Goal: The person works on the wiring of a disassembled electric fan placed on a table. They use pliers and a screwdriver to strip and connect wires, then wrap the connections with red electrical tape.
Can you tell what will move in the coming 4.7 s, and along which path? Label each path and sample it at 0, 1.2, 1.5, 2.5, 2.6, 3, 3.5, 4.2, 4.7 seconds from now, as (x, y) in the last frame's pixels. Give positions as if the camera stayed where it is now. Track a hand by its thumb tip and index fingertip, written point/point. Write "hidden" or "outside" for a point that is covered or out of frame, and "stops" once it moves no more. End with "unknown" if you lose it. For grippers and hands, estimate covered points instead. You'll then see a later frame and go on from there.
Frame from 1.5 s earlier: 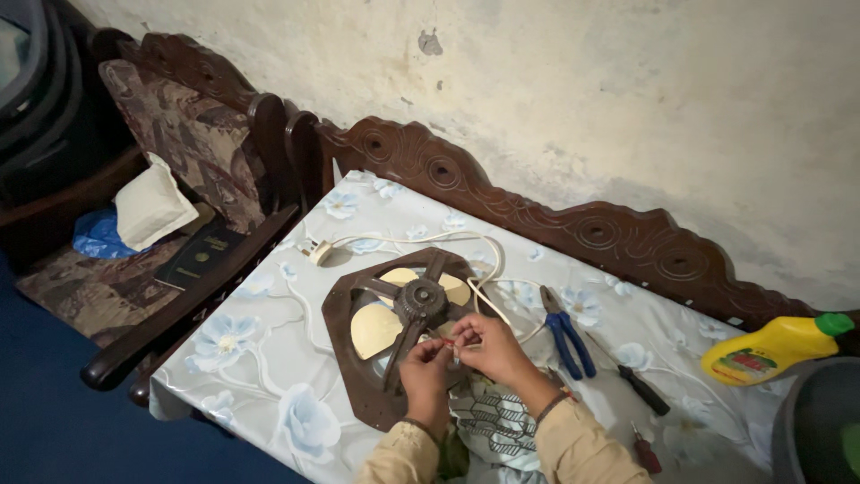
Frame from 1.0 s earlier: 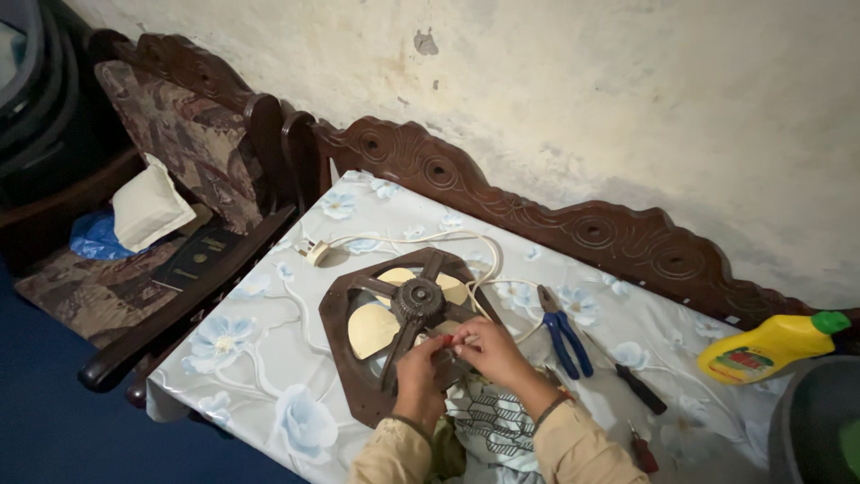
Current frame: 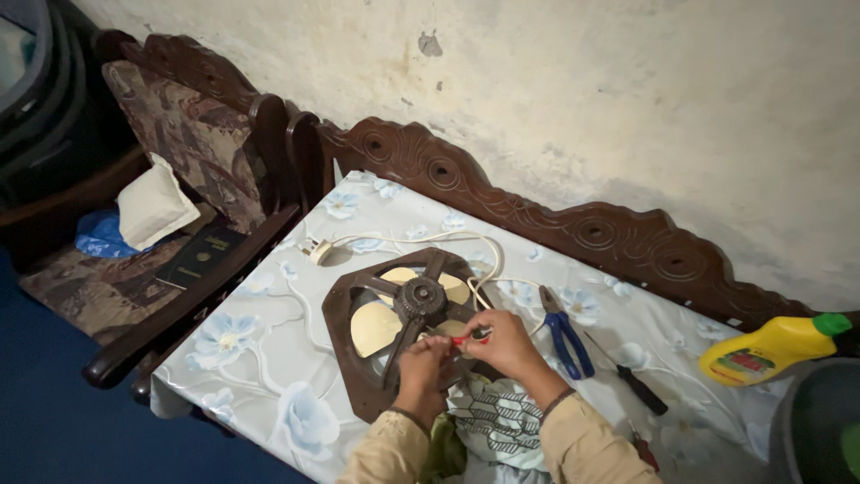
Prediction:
red electrical tape roll: (458, 343) (449, 380) (449, 346) (460, 338) (458, 344) (469, 324) (453, 372) (452, 349) (460, 337)
right hand: (467, 348)/(468, 335) (461, 347)/(466, 338) (458, 353)/(469, 343) (461, 342)/(470, 338) (463, 334)/(470, 335) (462, 340)/(477, 309) (454, 396)/(451, 350) (464, 353)/(466, 346) (460, 358)/(469, 351)

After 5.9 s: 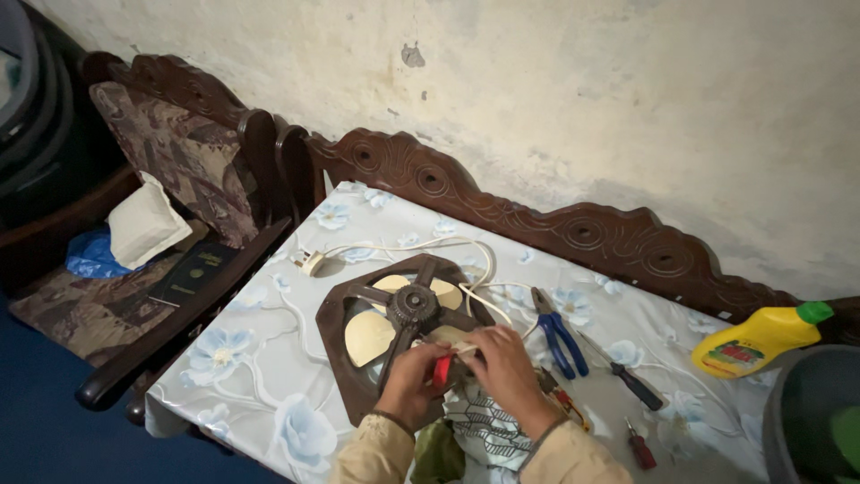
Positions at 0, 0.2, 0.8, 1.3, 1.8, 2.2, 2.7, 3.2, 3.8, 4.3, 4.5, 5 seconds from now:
small yellow-handled snips: (562, 399) (562, 399) (562, 399) (562, 399) (560, 389) (554, 380) (546, 378) (491, 385) (473, 378) (462, 374) (458, 369) (455, 366)
left hand: (441, 349)/(446, 345) (443, 357)/(446, 346) (443, 357)/(439, 361) (437, 360)/(445, 360) (428, 361)/(438, 356) (429, 362)/(438, 354) (425, 368)/(433, 357) (423, 364)/(436, 353) stops
right hand: (465, 358)/(467, 345) (469, 354)/(466, 347) (468, 342)/(466, 336) (559, 355)/(566, 349) (564, 393)/(563, 379) (569, 391)/(564, 382) (550, 363)/(537, 357) (496, 371)/(487, 392) (483, 376)/(477, 392) (472, 372)/(463, 383) (469, 368)/(459, 380) (464, 370)/(459, 379)

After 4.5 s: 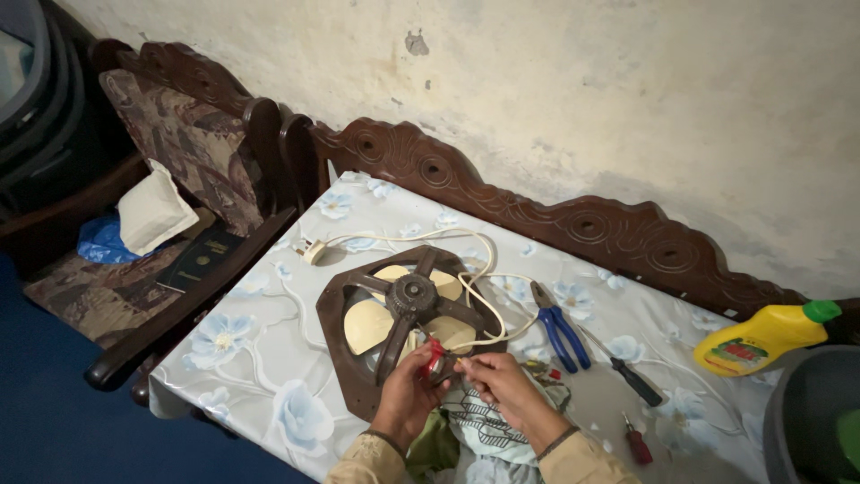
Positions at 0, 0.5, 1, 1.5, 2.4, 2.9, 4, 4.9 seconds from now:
left hand: (424, 353)/(434, 342) (423, 356)/(432, 343) (425, 356)/(433, 344) (427, 356)/(435, 345) (430, 364)/(432, 354) stops
right hand: (468, 362)/(458, 373) (463, 363)/(458, 372) (460, 357)/(460, 367) (456, 355)/(458, 366) (461, 362)/(467, 375) (458, 364)/(462, 370) (447, 361)/(453, 367) (444, 359)/(447, 365)

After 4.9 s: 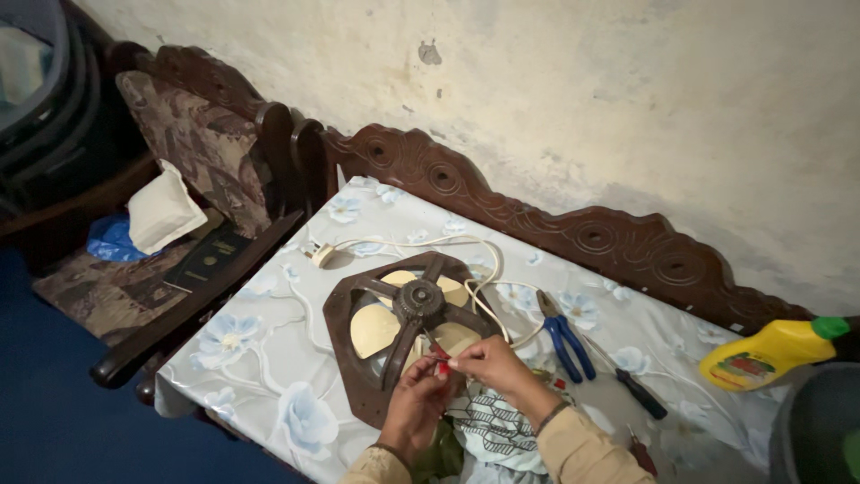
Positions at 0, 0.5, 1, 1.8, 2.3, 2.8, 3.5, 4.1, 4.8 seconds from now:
red electrical tape roll: (441, 376) (432, 397) hidden hidden hidden hidden hidden hidden hidden
small yellow-handled snips: (449, 362) (527, 346) (551, 381) stops
left hand: (440, 375)/(437, 358) (424, 388)/(426, 378) (466, 448)/(449, 434) (421, 421)/(424, 406) (423, 331)/(430, 319) (430, 322)/(432, 320) (436, 335)/(436, 329) stops
right hand: (450, 364)/(452, 371) (529, 355)/(530, 353) (549, 388)/(555, 378) (450, 368)/(453, 342) (447, 347)/(449, 333) (447, 340)/(453, 336) (453, 338)/(458, 334) (447, 326)/(450, 306) (440, 337)/(441, 330)

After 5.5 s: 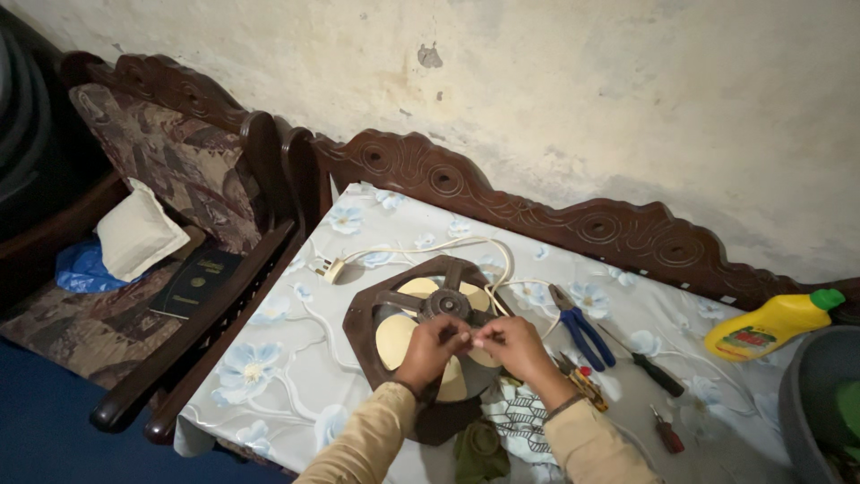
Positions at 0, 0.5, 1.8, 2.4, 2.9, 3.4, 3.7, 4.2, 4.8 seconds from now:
left hand: (465, 339)/(464, 335) (464, 336)/(461, 332) (474, 332)/(471, 338) (470, 331)/(472, 324) (474, 340)/(463, 324) (474, 351)/(471, 347) (477, 347)/(468, 349) (473, 343)/(477, 346) (463, 342)/(473, 344)

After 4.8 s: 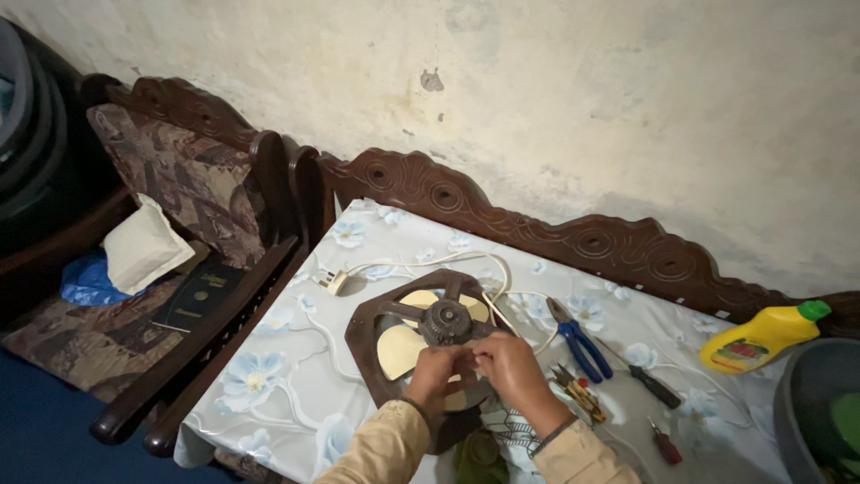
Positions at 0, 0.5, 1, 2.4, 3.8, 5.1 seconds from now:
red electrical tape roll: hidden hidden hidden hidden (502, 410) (513, 343)
left hand: (462, 349)/(472, 351) (473, 353)/(483, 356) (473, 352)/(473, 357) (473, 355)/(472, 359) (451, 398)/(455, 387) (500, 360)/(497, 360)
right hand: (479, 358)/(476, 352) (486, 344)/(485, 343) (482, 347)/(483, 334) (485, 357)/(486, 353) (501, 434)/(494, 400) (511, 361)/(515, 340)

